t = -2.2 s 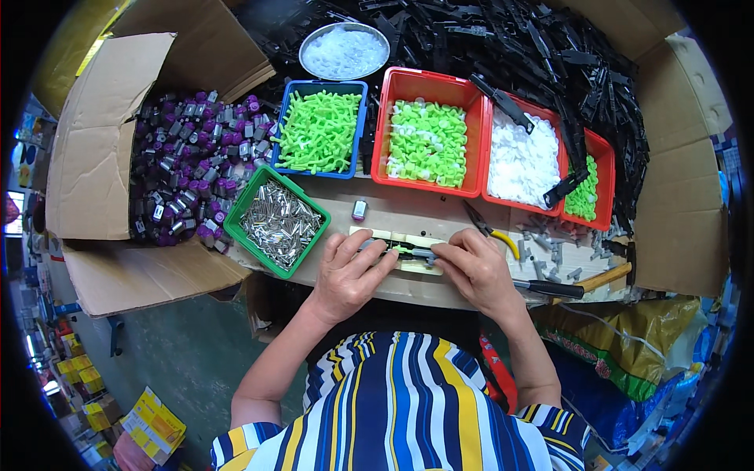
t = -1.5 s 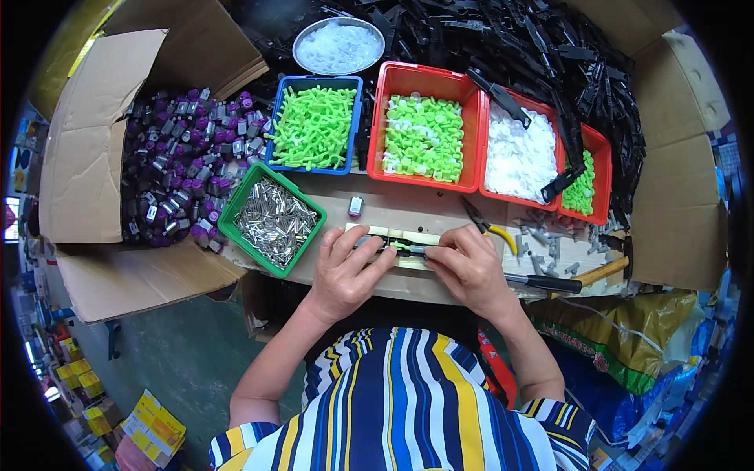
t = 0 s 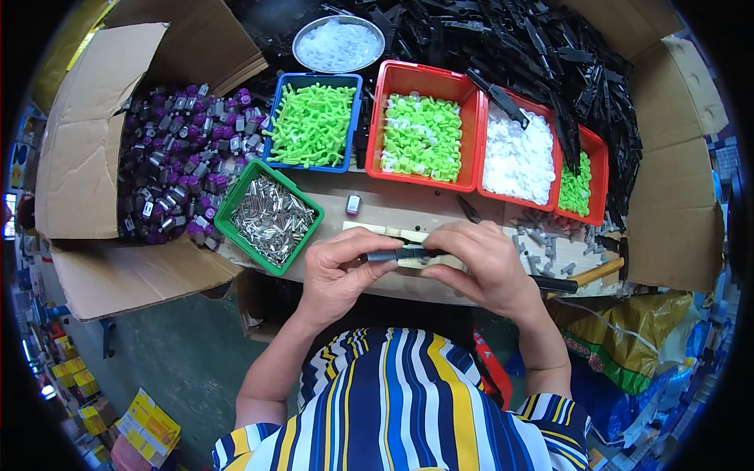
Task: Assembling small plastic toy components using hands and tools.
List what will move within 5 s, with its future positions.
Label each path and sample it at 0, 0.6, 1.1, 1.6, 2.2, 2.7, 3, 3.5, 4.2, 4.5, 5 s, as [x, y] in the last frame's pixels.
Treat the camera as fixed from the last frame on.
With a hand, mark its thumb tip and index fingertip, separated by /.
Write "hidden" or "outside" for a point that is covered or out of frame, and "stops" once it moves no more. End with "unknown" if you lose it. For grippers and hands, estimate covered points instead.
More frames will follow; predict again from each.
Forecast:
black toy housing with inner parts: [401, 252] [401, 252] [372, 247] [382, 247] [402, 249] [399, 252] [391, 252] [385, 251] stops
black plastic housing cover: [403, 253] [411, 247] [386, 246] [391, 244] [400, 244] [398, 245] [394, 243] [390, 239] [395, 243] [396, 242] [390, 242]
yellow-tipped mallet with black grip: [542, 284] [542, 284] [542, 284] [542, 284] [508, 278] [500, 282] [457, 272] [454, 267] [414, 258] [417, 255] [444, 255]
left hand: [392, 265]/[396, 239] [324, 261]/[330, 233] [328, 256]/[332, 239] [376, 266]/[387, 248] [380, 260]/[389, 247] [381, 260]/[390, 245] [383, 263]/[390, 244] [397, 279]/[397, 249] [397, 276]/[398, 251] [381, 273]/[384, 252] [379, 275]/[383, 250]
right hand: [434, 266]/[433, 244] [425, 271]/[429, 246] [407, 263]/[410, 239] [407, 261]/[410, 236] [529, 290]/[531, 275] [497, 299]/[502, 282] [475, 294]/[488, 283] [478, 287]/[486, 273] [448, 272]/[462, 258] [449, 272]/[460, 256] [470, 275]/[480, 258]

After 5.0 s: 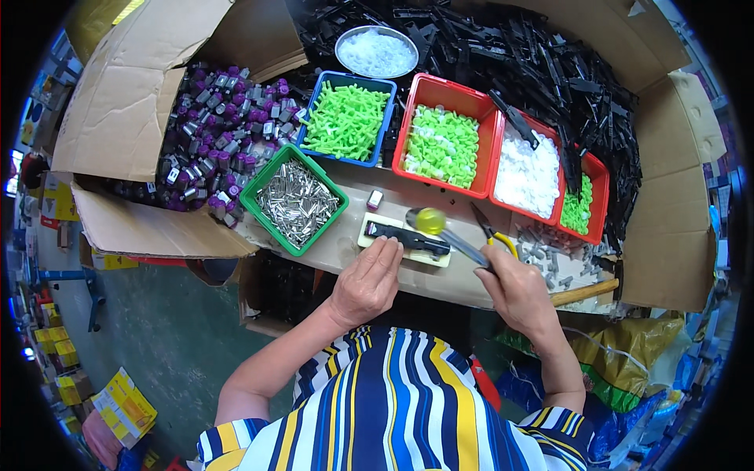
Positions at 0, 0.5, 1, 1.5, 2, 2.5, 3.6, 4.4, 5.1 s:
black toy housing with inner parts: [406, 240] [405, 239] [410, 240] [418, 242] [417, 223] [409, 243] [431, 263] [434, 275] [427, 272]
black plastic housing cover: [408, 237] [406, 237] [411, 238] [421, 240] [418, 221] [408, 242] [430, 261] [433, 273] [426, 271]
yellow-tipped mallet with black grip: [462, 245] [501, 273] [509, 276] [506, 269] [522, 263] [496, 244] stops
yellow-handled pliers: [491, 233] [491, 233] [491, 233] [491, 233] [491, 233] [496, 233] [512, 249] [466, 287] [466, 272]
left hand: [391, 270]/[398, 245] [388, 267]/[401, 245] [394, 262]/[409, 242] [405, 258]/[415, 239] [410, 231]/[416, 209] [416, 255]/[426, 230] [436, 277]/[446, 257] [444, 291]/[450, 263] [442, 290]/[437, 258]
right hand: [478, 274]/[488, 260] [492, 293]/[501, 279] [501, 296]/[508, 283] [496, 288]/[506, 277] [502, 275]/[515, 260] [506, 257]/[508, 247] [504, 296]/[508, 295] [447, 320]/[430, 307] [478, 289]/[455, 251]

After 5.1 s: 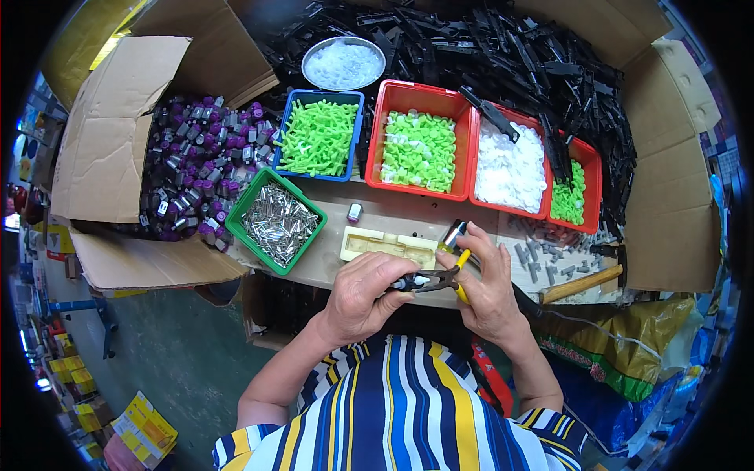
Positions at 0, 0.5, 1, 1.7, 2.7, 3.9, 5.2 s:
black toy housing with inner parts: [404, 283] [410, 284] [402, 280] [399, 282] [399, 280] [384, 280] [387, 292]
black plastic housing cover: [403, 281] [409, 283] [401, 279] [398, 281] [398, 279] [383, 280] [386, 291]
left hand: [420, 300]/[413, 268] [423, 298]/[414, 271] [417, 292]/[409, 267] [413, 291]/[403, 272] [408, 297]/[416, 283] [383, 266]/[411, 238] [403, 307]/[403, 277]
right hand: [467, 292]/[437, 257] [465, 298]/[449, 272] [456, 295]/[445, 277] [461, 298]/[457, 283] [475, 294]/[448, 254] [459, 298]/[450, 270] [452, 297]/[447, 278]

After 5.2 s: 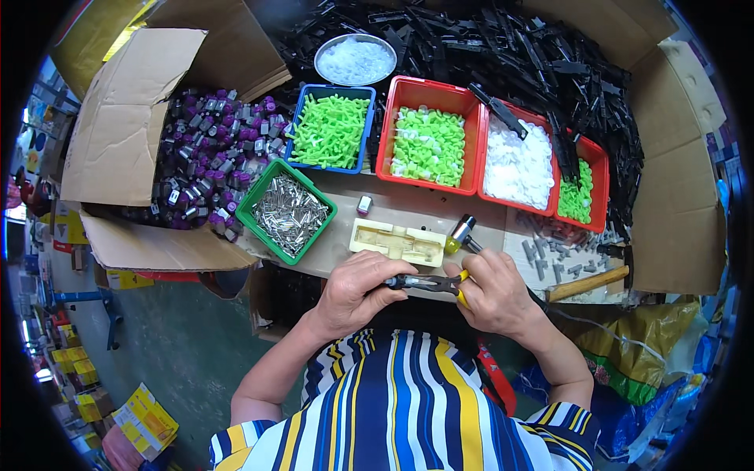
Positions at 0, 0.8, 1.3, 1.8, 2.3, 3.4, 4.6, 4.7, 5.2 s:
black toy housing with inner parts: [395, 283] [340, 294] [330, 308] hidden hidden hidden hidden hidden hidden
black plastic housing cover: [394, 281] [339, 294] [328, 308] hidden hidden hidden hidden hidden hidden
yellow-handled pliers: [451, 284] [441, 271] [462, 258] [515, 242] [500, 233] [507, 235] stops
left hand: [410, 298]/[411, 268] [328, 249]/[356, 260] [329, 290]/[339, 295] [318, 291]/[315, 281] [313, 140]/[305, 133] [306, 61]/[303, 60] [301, 68]/[293, 67] stops
right hand: [459, 291]/[455, 271] [447, 285]/[440, 267] [470, 280]/[462, 258] [513, 261]/[519, 251] [503, 247]/[505, 229] [452, 74]/[452, 60] [300, 24]/[283, 25] [304, 15]/[287, 16] outside

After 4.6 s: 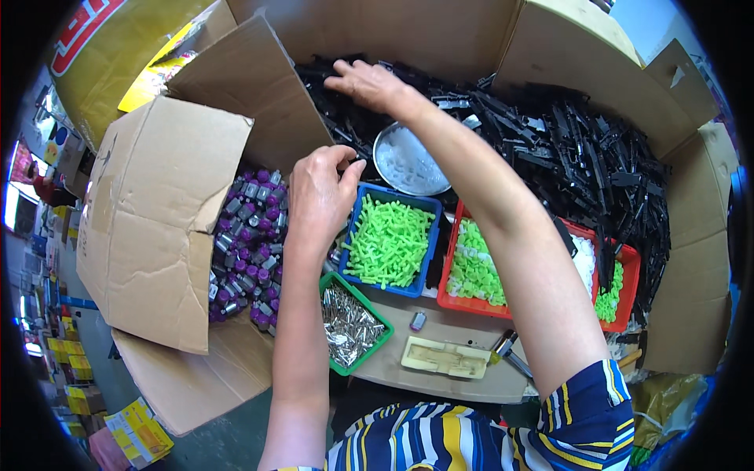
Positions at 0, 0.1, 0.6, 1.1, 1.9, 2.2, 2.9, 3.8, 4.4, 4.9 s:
bunch of black plastic housing halves: hidden hidden [406, 32] [506, 247] [495, 310] stops
black plastic housing half: hidden hidden hidden hidden [463, 333] [447, 353] [438, 348] [436, 352] stops
small gray and purple motor: [418, 321] [418, 321] [418, 321] [418, 321] [418, 321] [418, 321] [418, 321] [438, 335] [416, 349] [419, 347]
left hand: [359, 163]/[349, 157] [357, 158]/[349, 156] [357, 164]/[346, 159] [404, 309]/[395, 294] [437, 341]/[442, 310] [421, 350]/[431, 333] [411, 366]/[420, 349] [407, 371]/[415, 357] [400, 371]/[405, 361] [404, 369]/[416, 350]
right hand: [349, 87]/[330, 86] [354, 78]/[335, 77] [416, 29]/[393, 11] [530, 256]/[517, 244] [493, 352]/[484, 347] [462, 371]/[464, 362] [456, 365]/[452, 356] [440, 341]/[439, 327] [421, 357]/[425, 341] [429, 363]/[431, 345]

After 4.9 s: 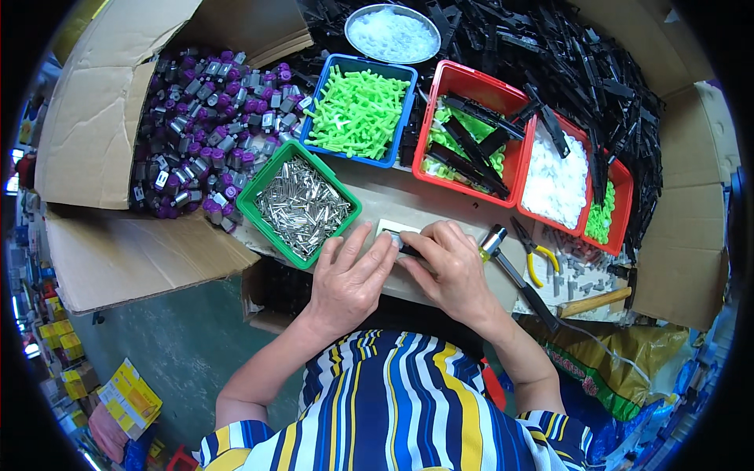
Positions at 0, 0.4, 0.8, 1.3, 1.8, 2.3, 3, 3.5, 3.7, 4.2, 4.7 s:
black plastic housing half: [411, 250] [427, 250] stops
small green and white plastic wheel: hidden hidden hidden hidden hidden hidden hidden [425, 212] [423, 221] [423, 226] [417, 234]
left hand: [377, 269]/[390, 244] [379, 268]/[388, 241] [321, 225]/[313, 208] [312, 215]/[309, 208] [311, 218]/[307, 210] [320, 210]/[317, 206] [318, 207]/[313, 208] [404, 237]/[394, 238] [404, 240]/[395, 242] [408, 245]/[400, 248] [407, 247]/[399, 250]
right hand: [406, 262]/[408, 237] [405, 186]/[406, 172] [421, 136]/[427, 119] [486, 179]/[483, 171] [433, 168]/[430, 158] [439, 168]/[433, 161] [441, 162]/[445, 161] [439, 217]/[439, 209] [435, 225]/[438, 219] [435, 229]/[440, 222] [433, 237]/[435, 230]

